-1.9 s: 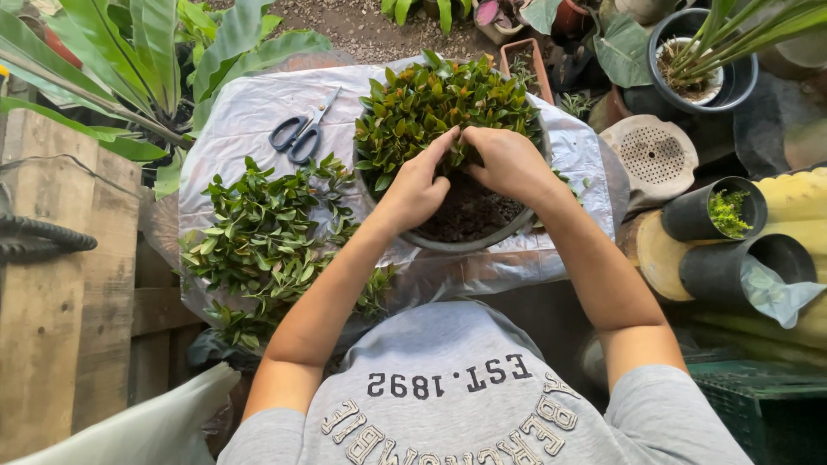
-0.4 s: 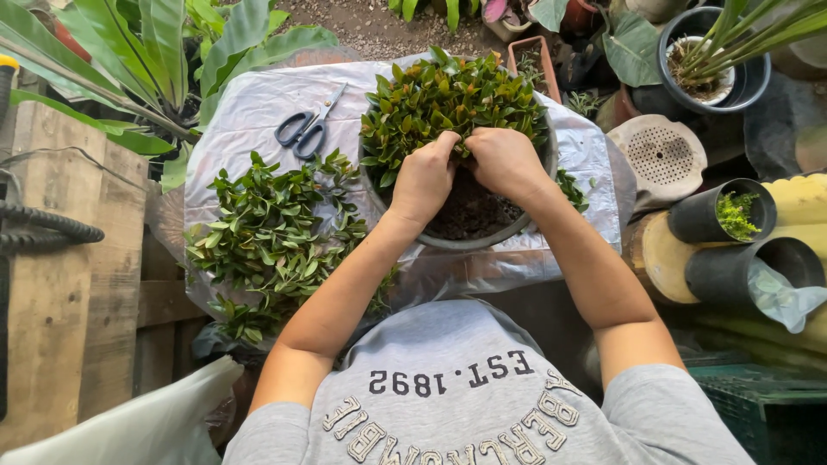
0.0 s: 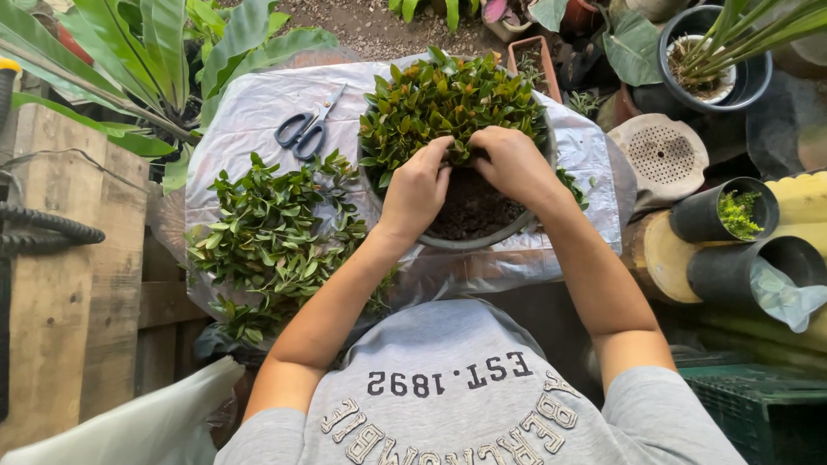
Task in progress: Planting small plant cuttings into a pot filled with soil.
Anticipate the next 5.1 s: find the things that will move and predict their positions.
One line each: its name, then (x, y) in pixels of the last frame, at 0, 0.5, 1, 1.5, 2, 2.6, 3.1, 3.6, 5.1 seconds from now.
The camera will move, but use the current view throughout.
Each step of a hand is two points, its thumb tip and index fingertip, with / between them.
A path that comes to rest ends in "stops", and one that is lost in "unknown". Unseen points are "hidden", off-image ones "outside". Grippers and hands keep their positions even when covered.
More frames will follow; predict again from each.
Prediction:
left hand: (447, 170)/(450, 139) (448, 190)/(448, 185) (453, 196)/(454, 190) (452, 188)/(468, 160) (453, 189)/(464, 163) (445, 196)/(445, 183) (448, 197)/(445, 189) (447, 198)/(450, 179) (448, 194)/(445, 187)
right hand: (477, 166)/(476, 150) (474, 170)/(479, 145) (490, 170)/(495, 150) (489, 175)/(481, 166) (476, 182)/(481, 178) (481, 182)/(478, 175) (478, 185)/(476, 179) (487, 177)/(484, 171) (483, 179)/(487, 170)

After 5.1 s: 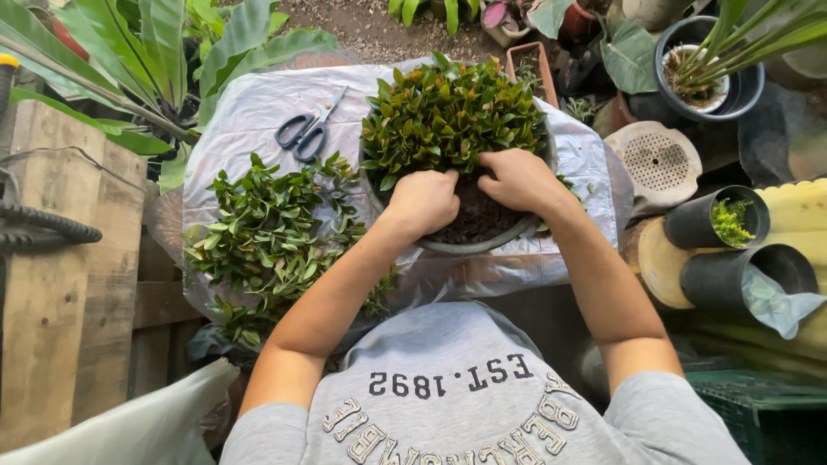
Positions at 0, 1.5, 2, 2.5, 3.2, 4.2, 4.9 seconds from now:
left hand: (449, 196)/(446, 189) (443, 221)/(437, 193) (441, 247)/(444, 229) (406, 220)/(409, 198) (397, 199)/(409, 182) (392, 196)/(406, 181) (400, 208)/(390, 175)
right hand: (483, 182)/(488, 173) (480, 193)/(469, 184) (452, 198)/(443, 188) (435, 200)/(436, 195) (436, 197)/(436, 193) (427, 201)/(427, 196) (424, 204)/(426, 197)

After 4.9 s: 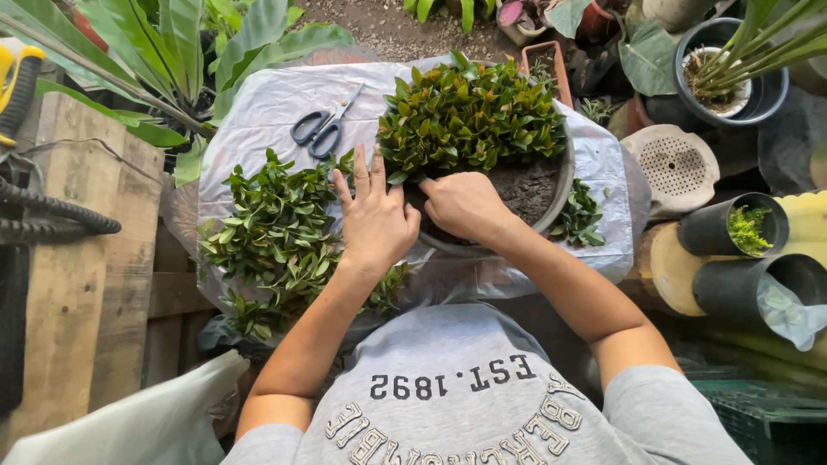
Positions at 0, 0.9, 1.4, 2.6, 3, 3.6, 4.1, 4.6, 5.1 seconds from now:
left hand: (408, 206)/(399, 172) (375, 193)/(375, 183) (380, 178)/(384, 169) (384, 185)/(379, 166) (380, 183)/(381, 171) (394, 184)/(382, 171) (386, 186)/(379, 176) (378, 149)/(385, 130) (378, 149)/(384, 122)
right hand: (432, 202)/(434, 195) (428, 206)/(428, 198) (421, 205)/(420, 200) (417, 197)/(419, 193) (413, 195)/(416, 196) (416, 200)/(420, 199) (419, 205)/(422, 200) (435, 201)/(435, 193) (440, 210)/(441, 200)

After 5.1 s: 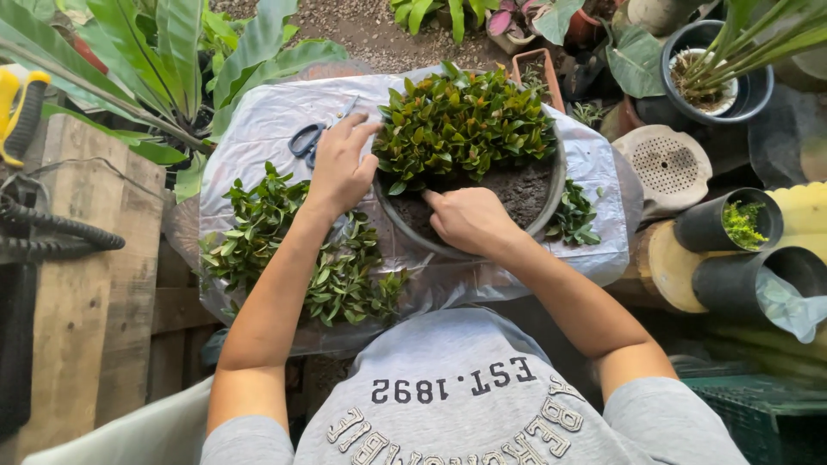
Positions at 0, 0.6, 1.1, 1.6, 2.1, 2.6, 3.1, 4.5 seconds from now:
left hand: (372, 158)/(377, 131) (460, 212)/(458, 188) (466, 209)/(465, 191) (471, 202)/(461, 198) (486, 200)/(485, 177) (491, 197)/(483, 189) (493, 190)/(484, 186) (509, 192)/(513, 174)
right hand: (435, 216)/(437, 206) (498, 195)/(488, 179) (500, 190)/(493, 177) (489, 182)/(495, 180) (516, 182)/(520, 180) (512, 186)/(509, 182) (544, 176)/(534, 169) (542, 177)/(545, 175)

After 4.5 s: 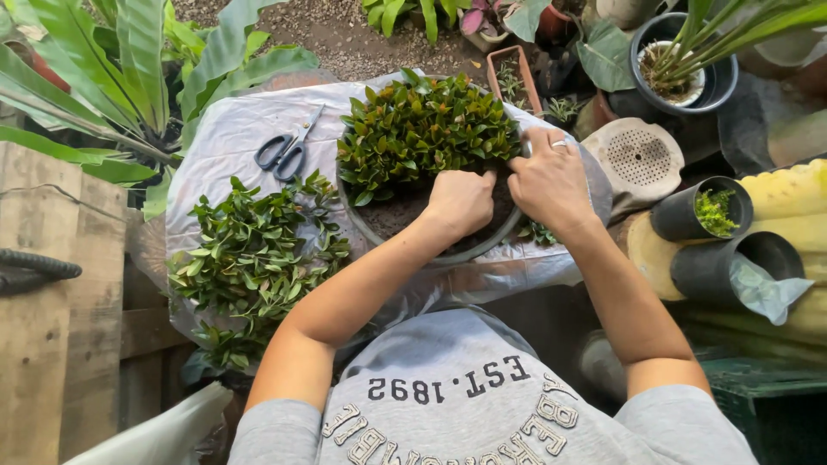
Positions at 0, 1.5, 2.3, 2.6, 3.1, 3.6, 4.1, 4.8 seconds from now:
small green leafy plant cutting: hidden hidden (331, 193) (325, 191) (389, 194) (404, 185) (408, 186) (410, 196)
left hand: (484, 195)/(488, 176) (470, 235)/(467, 234) (325, 204)/(327, 197) (325, 208)/(319, 198) (396, 208)/(395, 192) (410, 196)/(411, 191) (411, 193)/(412, 195) (427, 212)/(428, 201)
right hand: (514, 178)/(518, 176) (490, 201)/(491, 191) (407, 228)/(404, 208) (405, 232)/(403, 217) (414, 223)/(414, 198) (434, 211)/(437, 203) stops

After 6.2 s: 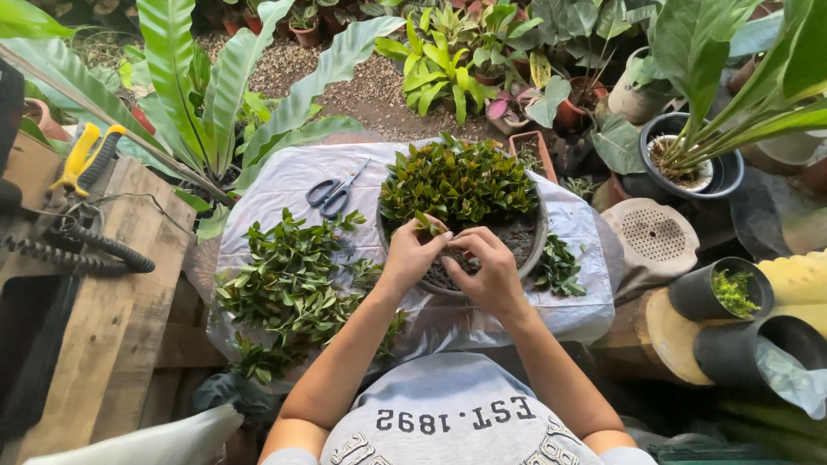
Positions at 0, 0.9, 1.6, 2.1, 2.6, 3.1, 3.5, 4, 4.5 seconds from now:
small green leafy plant cutting: (428, 226) (434, 235) (438, 235) (442, 236) (438, 229) (432, 222) (443, 218) (459, 221) (480, 225)
left hand: (448, 233)/(443, 230) (451, 238)/(452, 231) (452, 244)/(454, 234) (451, 244)/(451, 236) (448, 239)/(448, 237) (440, 233)/(442, 229) (442, 232)/(441, 231) (454, 244)/(452, 231) (463, 252)/(465, 243)
right hand: (449, 258)/(453, 245) (455, 254)/(459, 236) (459, 248)/(459, 239) (458, 249)/(458, 239) (460, 248)/(458, 238) (486, 237)/(481, 230) (565, 231)/(564, 224) (531, 229)/(529, 220) (476, 240)/(478, 221)

